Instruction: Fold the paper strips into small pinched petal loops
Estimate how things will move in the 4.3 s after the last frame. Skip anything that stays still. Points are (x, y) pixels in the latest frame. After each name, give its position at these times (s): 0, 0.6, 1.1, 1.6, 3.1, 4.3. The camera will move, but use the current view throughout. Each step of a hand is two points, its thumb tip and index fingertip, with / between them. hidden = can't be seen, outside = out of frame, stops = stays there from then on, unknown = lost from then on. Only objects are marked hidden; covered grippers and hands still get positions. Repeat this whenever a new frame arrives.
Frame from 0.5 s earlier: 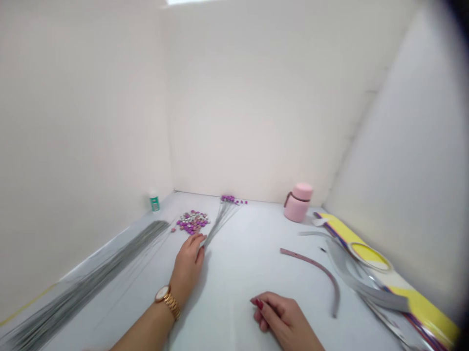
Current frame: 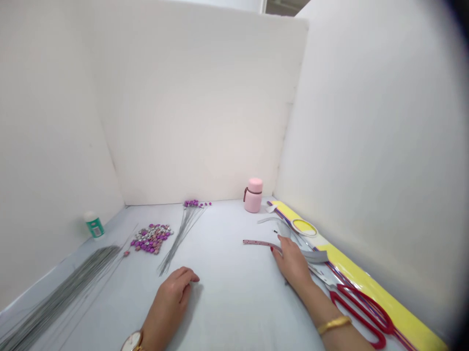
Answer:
pink patterned paper strip stack: (277, 248) (238, 289) (225, 298) (250, 271) (264, 254) (264, 254)
single pink patterned paper strip: hidden hidden hidden (205, 276) (229, 286) (236, 291)
left hand: (190, 282)/(200, 282) (218, 290)/(221, 293) (221, 289)/(218, 308) (209, 280)/(211, 288) (211, 291)/(214, 291) (214, 300)/(215, 300)
right hand: (274, 247)/(272, 240) (231, 277)/(234, 286) (221, 297)/(224, 312) (242, 266)/(246, 269) (243, 291)/(237, 285) (241, 287)/(236, 283)

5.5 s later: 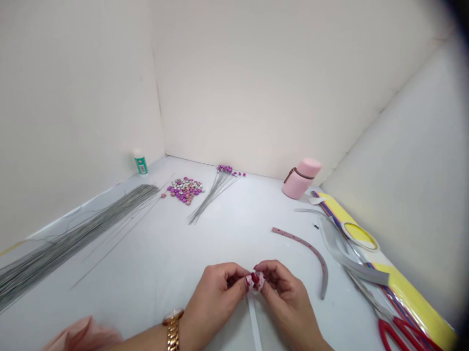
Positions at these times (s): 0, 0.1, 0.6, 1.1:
single pink patterned paper strip: (254, 281) (252, 276) (256, 261) (248, 268)
left hand: (252, 278)/(261, 282) (246, 271)/(255, 276) (248, 288)/(250, 266) (237, 265)/(245, 268)
right hand: (256, 274)/(255, 273) (260, 272)/(254, 270) (269, 267)/(260, 262) (252, 270)/(249, 271)

